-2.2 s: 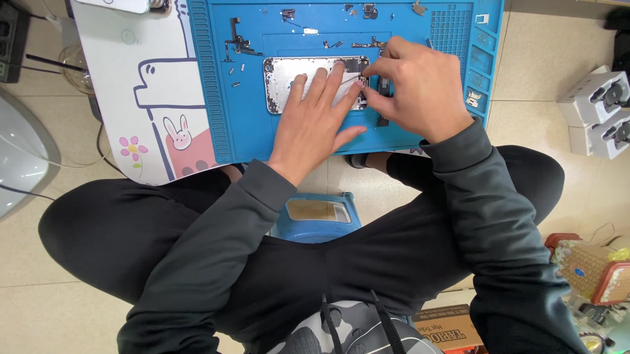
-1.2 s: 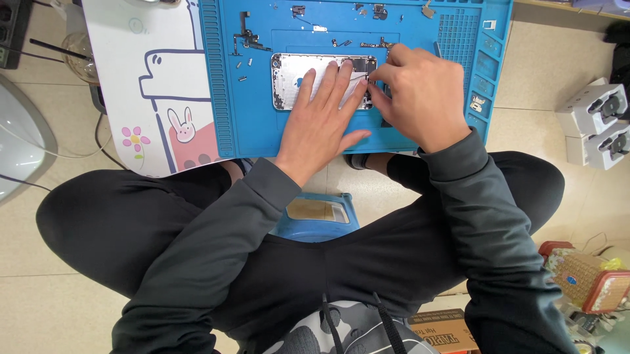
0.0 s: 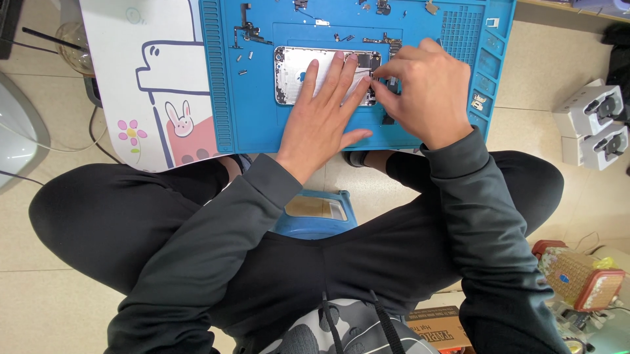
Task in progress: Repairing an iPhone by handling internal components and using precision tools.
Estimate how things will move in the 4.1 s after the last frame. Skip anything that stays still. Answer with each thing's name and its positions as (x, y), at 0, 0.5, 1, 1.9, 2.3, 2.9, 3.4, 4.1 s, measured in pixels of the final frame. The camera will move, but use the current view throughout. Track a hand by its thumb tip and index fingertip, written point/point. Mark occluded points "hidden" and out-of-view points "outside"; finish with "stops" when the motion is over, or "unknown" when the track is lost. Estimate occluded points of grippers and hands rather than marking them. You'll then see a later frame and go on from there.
curved metal tweezers: hidden hidden hidden hidden hidden hidden (447, 73) (491, 67)
left hand: (373, 130)/(364, 70) (372, 129)/(364, 74) (371, 130)/(361, 71) (370, 128)/(364, 77) (370, 130)/(365, 77) (374, 132)/(360, 73) (377, 130)/(357, 76) (339, 136)/(336, 116)
right hand: (381, 79)/(384, 73) (382, 83)/(384, 76) (380, 82)/(378, 75) (378, 85)/(381, 77) (377, 84)/(380, 76) (413, 62)/(413, 53) (447, 76)/(459, 80) (475, 77)/(478, 66)

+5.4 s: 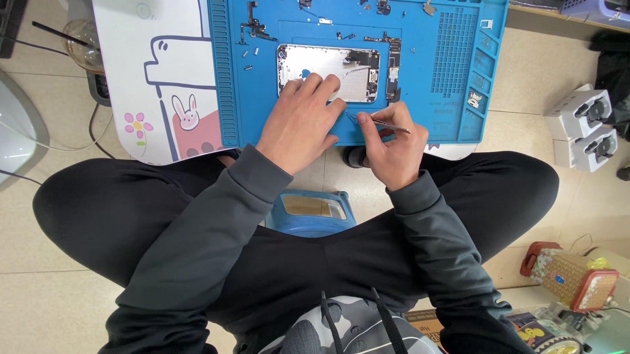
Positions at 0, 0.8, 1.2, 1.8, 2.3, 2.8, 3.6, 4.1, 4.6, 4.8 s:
curved metal tweezers: (382, 124) (411, 119) (424, 129) (411, 143) (410, 137) (414, 130) (423, 123) (421, 121) stops
left hand: (349, 131)/(346, 95) (355, 106)/(354, 112) (358, 104)/(361, 109) (357, 104)/(365, 111) (356, 105)/(361, 110) (361, 104)/(366, 110) (366, 109)/(366, 110) (366, 109)/(368, 114) (368, 114)/(366, 116) (368, 116)/(366, 117)
right hand: (361, 112)/(374, 120) (389, 110)/(397, 120) (391, 118)/(405, 119) (384, 126)/(387, 126) (383, 122)/(388, 124) (383, 116)/(389, 119) (394, 117)/(400, 112) stops

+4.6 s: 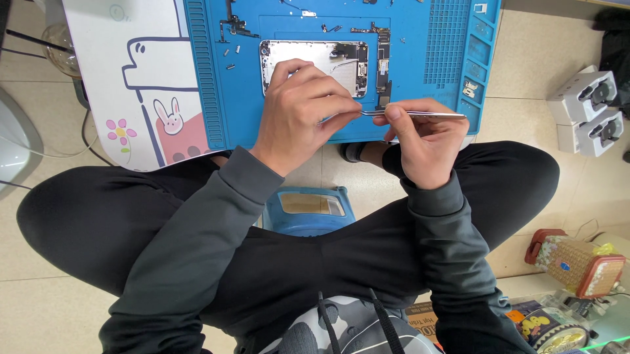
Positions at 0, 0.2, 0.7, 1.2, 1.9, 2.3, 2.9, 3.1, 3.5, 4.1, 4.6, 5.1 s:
curved metal tweezers: (413, 114) (413, 113) (429, 87) (403, 75) (403, 76) (403, 77) (400, 77) (400, 77) (400, 78) (402, 78) (399, 83) (397, 82)
left hand: (358, 110)/(356, 112) (358, 112)/(355, 114) (357, 112)/(357, 78) (366, 123)/(359, 71) (368, 124)/(361, 72) (367, 125)/(360, 71) (369, 138)/(358, 71) (368, 141)/(358, 71) (369, 142)/(358, 72) (367, 140)/(359, 73) stops
right hand: (387, 109)/(389, 109) (387, 110)/(389, 110) (404, 82)/(409, 82) (380, 69)/(383, 66) (381, 69)/(385, 68) (381, 70)/(383, 68) (379, 70)/(382, 68) (379, 69)/(382, 68) (379, 71)/(383, 70) (378, 72)/(382, 70) (374, 78)/(377, 75) (373, 78)/(376, 75)

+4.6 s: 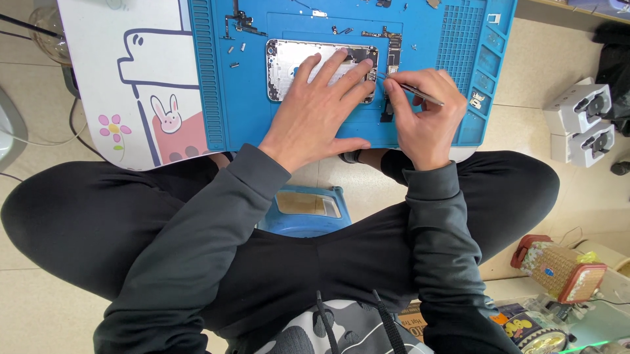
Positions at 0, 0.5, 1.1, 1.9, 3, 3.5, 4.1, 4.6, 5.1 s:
curved metal tweezers: (411, 89) (408, 89) (397, 101) (421, 85) (425, 85) (416, 84) (414, 86) stops
left hand: (370, 143)/(367, 82) (373, 141)/(365, 77) (371, 141)/(364, 74) (365, 140)/(365, 76) (368, 129)/(363, 75) (355, 106)/(356, 64) (352, 102)/(354, 64) (345, 100)/(350, 73) (343, 99)/(350, 74)
right hand: (386, 83)/(389, 81) (384, 83)/(388, 81) (378, 86)/(380, 82) (400, 78)/(404, 79) (404, 76)/(407, 77) (396, 77)/(397, 76) (393, 80)/(396, 76) stops

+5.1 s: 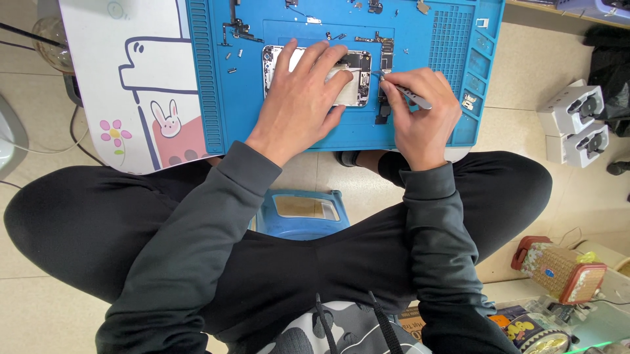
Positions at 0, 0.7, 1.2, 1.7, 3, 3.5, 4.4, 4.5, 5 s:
curved metal tweezers: (403, 89) (406, 85) (402, 85) (401, 86) (405, 84) (457, 72) (453, 77) (453, 64) (453, 64)
left hand: (337, 101)/(343, 76) (337, 102)/(351, 79) (337, 101)/(351, 67) (337, 101)/(352, 68) (336, 101)/(356, 70) stops
right hand: (383, 85)/(385, 79) (387, 77)/(389, 75) (385, 78)/(387, 75) (385, 78)/(387, 76) (392, 77)/(392, 76) (429, 67)/(432, 61) (445, 102)/(433, 68) (460, 92)/(433, 65) outside

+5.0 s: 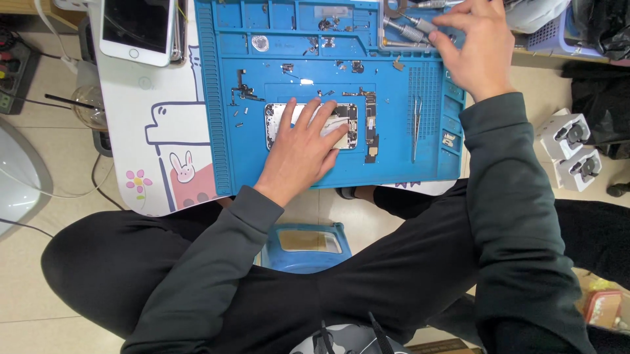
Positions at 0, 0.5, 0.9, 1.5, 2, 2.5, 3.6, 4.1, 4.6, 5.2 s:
silver precision screwdriver: (425, 27) (452, 58) (415, 124) (395, 116) (379, 119) (375, 118) (370, 117) (356, 118) stops
right hand: (436, 34)/(438, 23) (453, 69)/(461, 51) (405, 116)/(415, 119) (396, 116)/(398, 109) (369, 121)/(376, 113) (367, 120)/(373, 111) (361, 119)/(372, 104) (361, 106)/(354, 103) (350, 109)/(350, 102) (362, 108)/(351, 100)

